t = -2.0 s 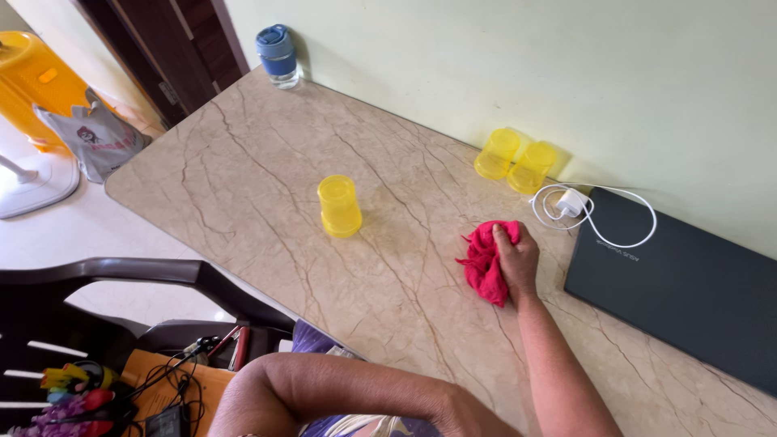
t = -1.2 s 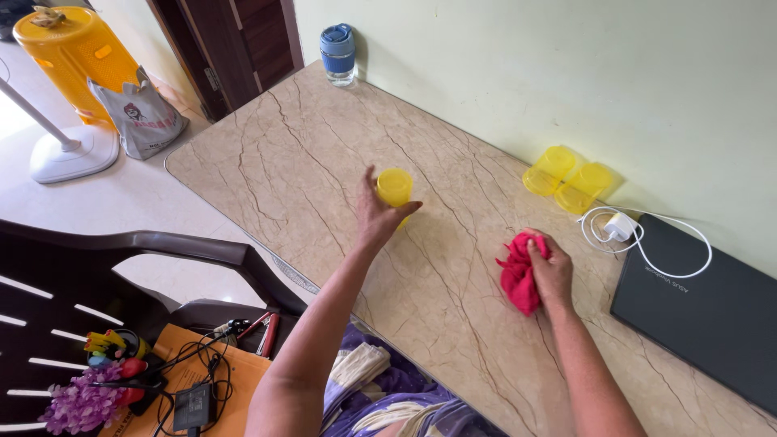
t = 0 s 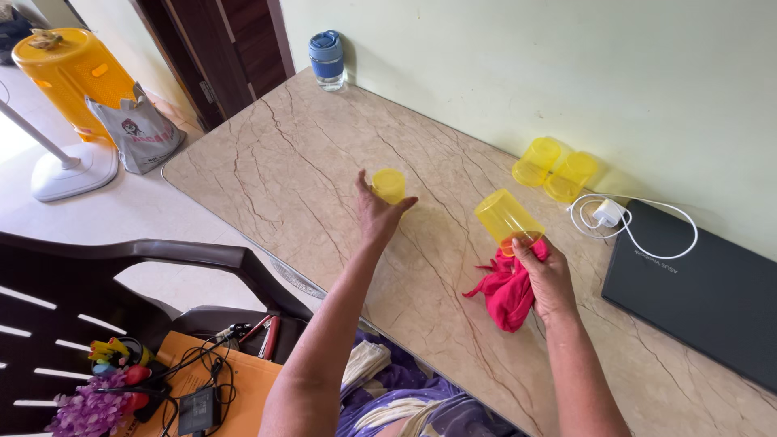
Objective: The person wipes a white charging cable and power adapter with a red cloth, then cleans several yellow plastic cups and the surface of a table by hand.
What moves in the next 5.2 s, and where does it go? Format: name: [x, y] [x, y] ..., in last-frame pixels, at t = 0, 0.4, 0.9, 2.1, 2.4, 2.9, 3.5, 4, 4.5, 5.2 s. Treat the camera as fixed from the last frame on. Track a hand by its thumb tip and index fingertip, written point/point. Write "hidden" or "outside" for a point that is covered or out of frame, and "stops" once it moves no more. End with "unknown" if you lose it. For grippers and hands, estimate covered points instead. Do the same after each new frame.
red cloth: [506, 291] [497, 298] [483, 293] [470, 290] [466, 285] [469, 290] [465, 290] [468, 287] [522, 275] [511, 251]
yellow plastic cup: [509, 221] [487, 230] [479, 231] [490, 242] [486, 246] [489, 244] [487, 240] [487, 247] [484, 253] [492, 239]
left hand: [416, 198]/[360, 170] [477, 222]/[464, 200] [472, 202]/[482, 209] [481, 215]/[492, 227] [485, 214]/[491, 227] [484, 217]/[491, 229] [485, 222]/[492, 225] [485, 224]/[488, 231] [480, 231]/[490, 229] [486, 222]/[491, 239]
right hand: [518, 242]/[513, 241] [491, 256]/[496, 247] [479, 272]/[481, 241] [471, 273]/[463, 249] [473, 272]/[469, 239] [473, 273]/[474, 238] [470, 273]/[465, 244] [470, 271]/[466, 242] [519, 247]/[518, 235] [491, 253]/[510, 216]

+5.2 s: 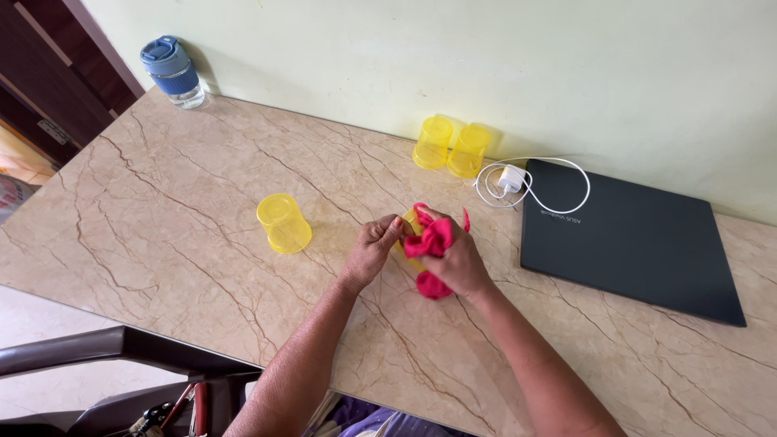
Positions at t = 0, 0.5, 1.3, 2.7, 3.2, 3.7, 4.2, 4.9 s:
red cloth: [432, 246] [420, 244] [503, 283] [448, 255] [460, 257] [455, 256] [451, 252] [452, 234]
yellow plastic cup: [412, 237] [394, 247] [400, 228] hidden [433, 241] [430, 240] [423, 241] [431, 215]
left hand: [401, 221]/[411, 236] [394, 219]/[412, 234] [370, 210]/[384, 217] [407, 205]/[436, 224] [431, 218]/[442, 236] [430, 220]/[435, 233] [431, 218]/[438, 232] [403, 200]/[415, 204]
right hand: [413, 253]/[424, 209] [404, 267]/[409, 221] [485, 247]/[512, 214] [423, 251]/[435, 206] [432, 250]/[442, 211] [428, 252]/[440, 207] [427, 251]/[440, 200] [435, 236]/[470, 193]

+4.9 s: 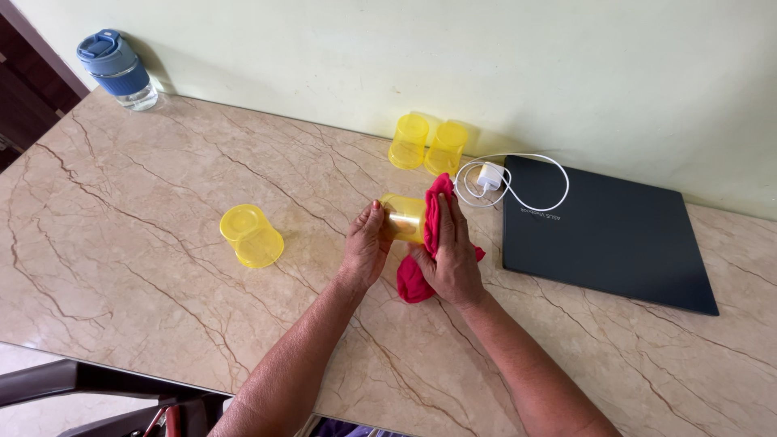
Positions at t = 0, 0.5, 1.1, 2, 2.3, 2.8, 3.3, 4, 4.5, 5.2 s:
red cloth: [426, 240] [439, 240] [435, 289] [426, 274] [407, 284] [406, 305] [404, 312] [412, 300] stops
yellow plastic cup: [404, 218] [398, 217] [408, 241] [405, 238] [407, 234] [403, 243] [401, 245] [407, 233] stops
left hand: [374, 205]/[387, 208] [379, 208]/[389, 211] [393, 214]/[394, 222] [400, 232]/[404, 206] [390, 214]/[399, 211] [388, 211]/[399, 221] [395, 215]/[403, 220] [400, 216]/[407, 214] stops
right hand: [409, 243]/[443, 197] [439, 219]/[456, 195] [417, 240]/[408, 221] [419, 238]/[414, 238] [409, 240]/[398, 240] [385, 272]/[385, 243] [378, 283]/[380, 247] [395, 251]/[382, 238] [389, 257]/[382, 238] [389, 259]/[381, 235]

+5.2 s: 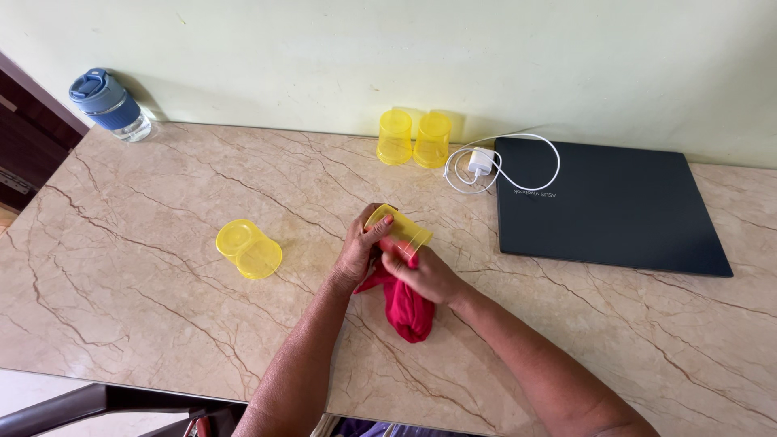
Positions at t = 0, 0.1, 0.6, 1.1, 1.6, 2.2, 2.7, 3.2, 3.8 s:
red cloth: [407, 301] [406, 301] [408, 306] [413, 301] [412, 292] [404, 249] [420, 250] [414, 258] [418, 263]
yellow plastic cup: [398, 232] [399, 231] [399, 235] [401, 235] [378, 219] [384, 234] [392, 224] [356, 210] [354, 143]
left hand: [391, 215]/[397, 211] [390, 218]/[395, 212] [393, 217]/[397, 210] [393, 217]/[396, 219] [373, 207]/[362, 199] [406, 241]/[392, 200] [409, 245]/[391, 203] [362, 212]/[340, 183] [368, 146]/[337, 122]
right hand: [382, 258]/[373, 236] [385, 251]/[376, 241] [379, 270]/[382, 238] [386, 270]/[384, 247] [389, 268]/[398, 251] [388, 241]/[383, 204] [420, 220]/[411, 193] [411, 224]/[409, 209] [410, 233]/[412, 221]

